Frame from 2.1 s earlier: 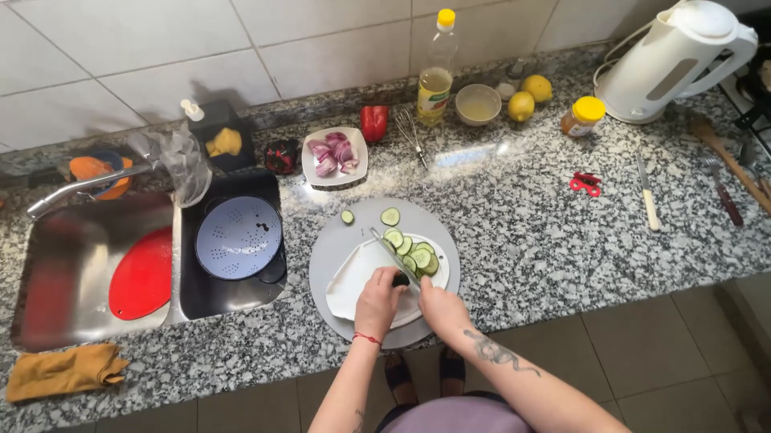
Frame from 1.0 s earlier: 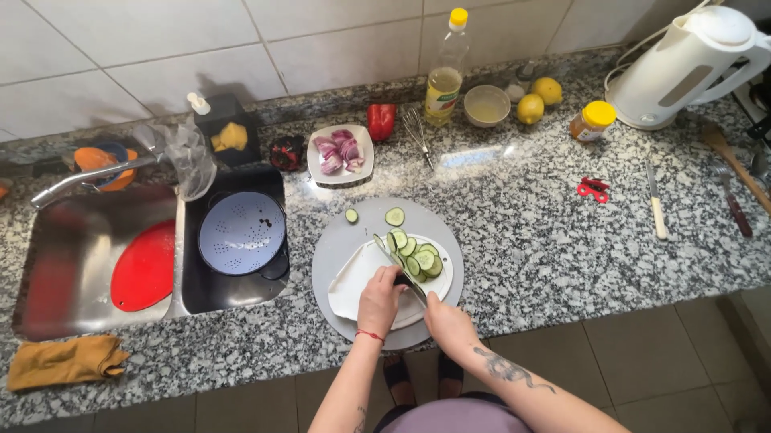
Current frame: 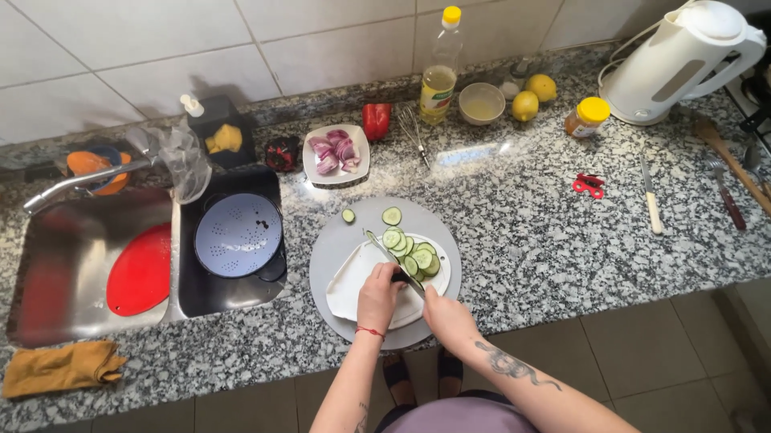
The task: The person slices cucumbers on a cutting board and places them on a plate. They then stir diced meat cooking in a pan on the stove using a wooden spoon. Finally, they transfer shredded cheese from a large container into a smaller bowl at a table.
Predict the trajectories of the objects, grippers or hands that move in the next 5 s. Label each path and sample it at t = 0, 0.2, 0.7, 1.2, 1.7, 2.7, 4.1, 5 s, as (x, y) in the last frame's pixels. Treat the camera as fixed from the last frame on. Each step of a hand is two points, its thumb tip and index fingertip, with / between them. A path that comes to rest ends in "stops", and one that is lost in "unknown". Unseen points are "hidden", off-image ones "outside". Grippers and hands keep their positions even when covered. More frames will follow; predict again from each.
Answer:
right hand: (430, 302)/(432, 296) (421, 298)/(426, 293) (435, 312)/(443, 313) (429, 303)/(433, 305) (418, 297)/(423, 296) (423, 307)/(426, 305) (417, 299)/(422, 297) (425, 306)/(429, 307)

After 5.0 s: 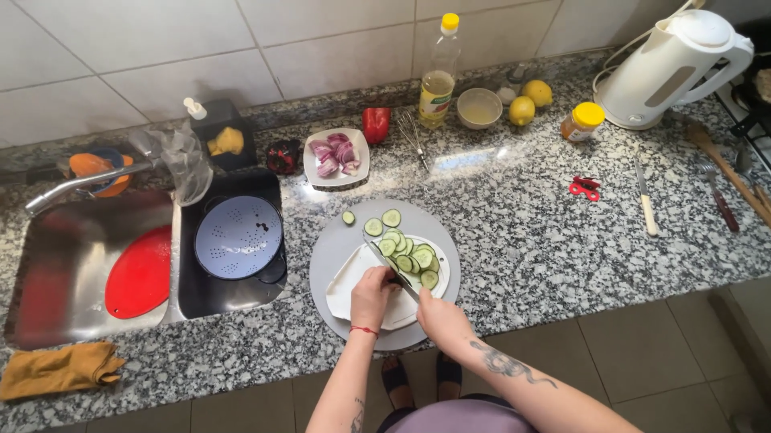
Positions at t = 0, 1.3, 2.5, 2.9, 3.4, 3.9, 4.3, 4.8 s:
large black-handled chef's knife: (398, 273) (401, 278) (410, 280) (417, 274) (439, 286) (487, 292) (491, 278) (425, 263)
dark green cucumber piece: (393, 279) (391, 280) (396, 281) (400, 281) (397, 283) (395, 285) (393, 287) (421, 292)
left hand: (401, 285)/(392, 276) (402, 288)/(391, 280) (403, 288)/(394, 280) (402, 289)/(397, 275) (442, 296)/(442, 278) (405, 262)/(421, 249) (395, 293)/(392, 283) (428, 302)/(419, 280)
right hand: (423, 306)/(427, 307) (425, 313)/(430, 310) (432, 315)/(439, 315) (441, 311)/(446, 311) (454, 308)/(455, 283) (519, 324)/(517, 306) (511, 315)/(510, 316) (428, 302)/(447, 295)

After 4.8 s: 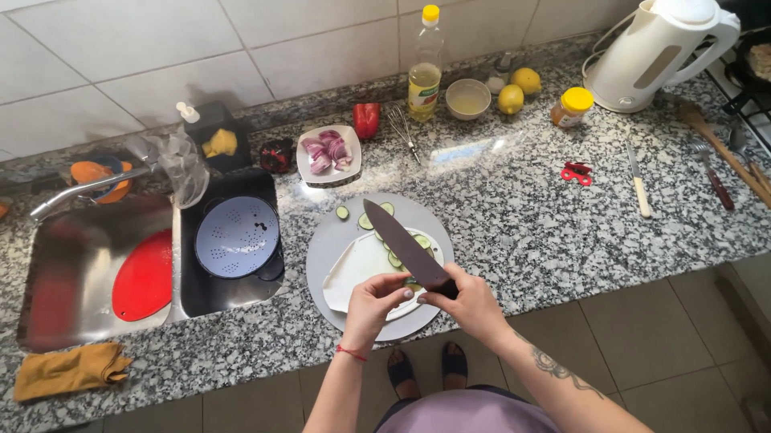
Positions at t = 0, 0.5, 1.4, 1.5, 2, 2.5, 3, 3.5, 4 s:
large black-handled chef's knife: (413, 255) (418, 246) (418, 251) (417, 248) (417, 247) (410, 252) (398, 248) (385, 259) (409, 240)
left hand: (418, 294)/(410, 273) (402, 284)/(401, 276) (415, 286)/(417, 274) (417, 287)/(419, 277) (420, 289)/(419, 276) (415, 284)/(411, 278) (405, 277)/(404, 272) (404, 273)/(404, 271) (413, 278)/(407, 293)
right hand: (417, 294)/(436, 286) (419, 295)/(437, 281) (428, 290)/(455, 278) (427, 291)/(457, 280) (425, 296)/(439, 279) (416, 293)/(434, 286) (406, 290)/(437, 284) (401, 288)/(426, 281) (405, 288)/(413, 273)

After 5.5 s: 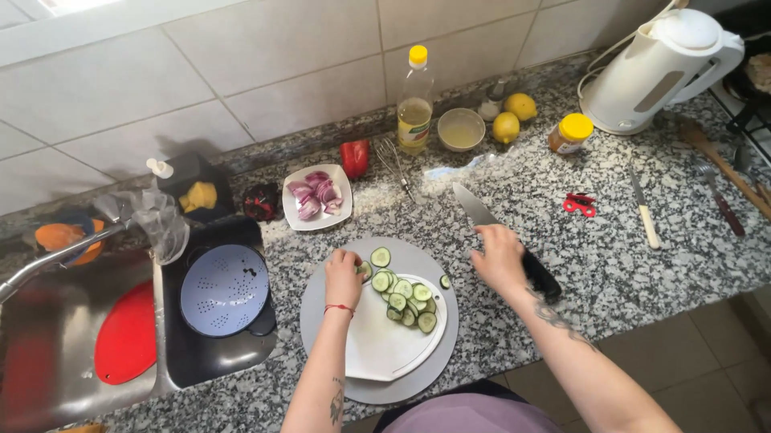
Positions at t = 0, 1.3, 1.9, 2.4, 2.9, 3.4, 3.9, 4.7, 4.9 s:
dark green cucumber piece: (446, 281) (446, 281) (443, 281) (446, 281) (422, 302) (346, 332) hidden hidden hidden
pile of cucumber slices: (407, 301) (409, 308) (404, 324) stops
left hand: (365, 277)/(357, 266) (391, 304)/(401, 293) (395, 309)/(399, 293) (382, 303)/(380, 298) (409, 318)/(411, 310) (334, 351)/(337, 340) outside outside unknown
right hand: (475, 254)/(475, 231) (420, 321)/(425, 283) (447, 285)/(442, 273) (447, 286)/(451, 279) (428, 305)/(429, 300) (351, 330)/(351, 323) (200, 374)/(202, 368) (152, 432)/(159, 425) outside

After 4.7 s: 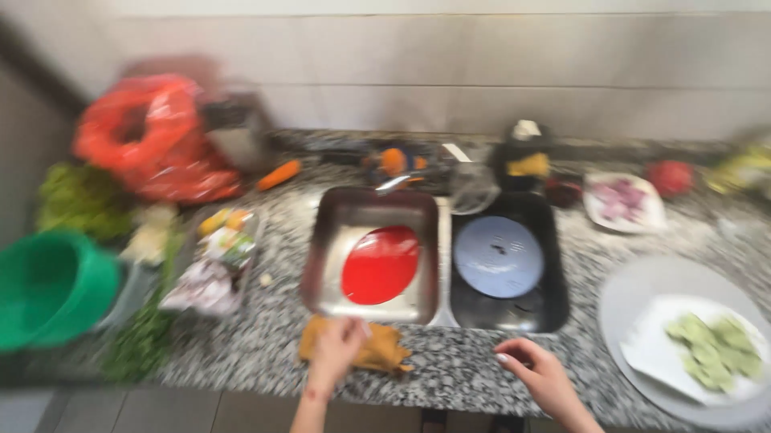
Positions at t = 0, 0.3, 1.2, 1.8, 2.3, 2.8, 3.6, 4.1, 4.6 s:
right hand: (500, 360)/(497, 355) (511, 397)/(509, 372) outside outside outside outside outside outside/(504, 393) (517, 422)/(523, 379)

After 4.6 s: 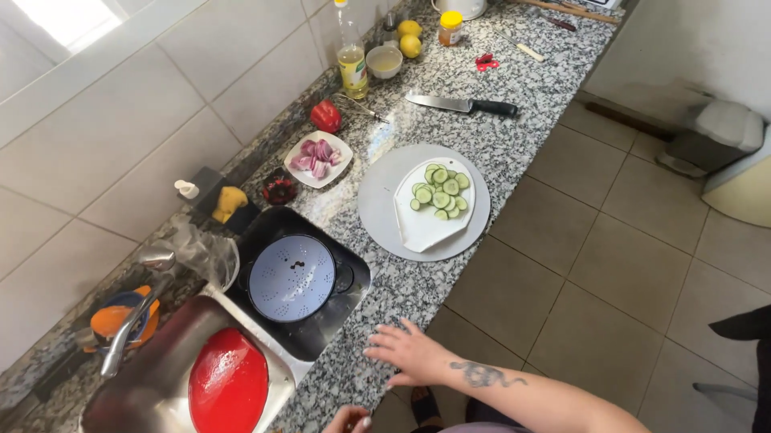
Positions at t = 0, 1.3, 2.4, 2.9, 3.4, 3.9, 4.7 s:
pile of cucumber slices: (441, 191) (396, 195) hidden hidden hidden hidden hidden
white cutting board: (434, 204) (390, 190) (440, 121) hidden hidden hidden hidden
long wooden spoon: (572, 11) (572, 11) (572, 11) (572, 11) outside outside outside
right hand: (389, 382)/(367, 349) (429, 161)/(424, 159) (590, 91)/(585, 81) (631, 17)/(624, 11) outside outside outside

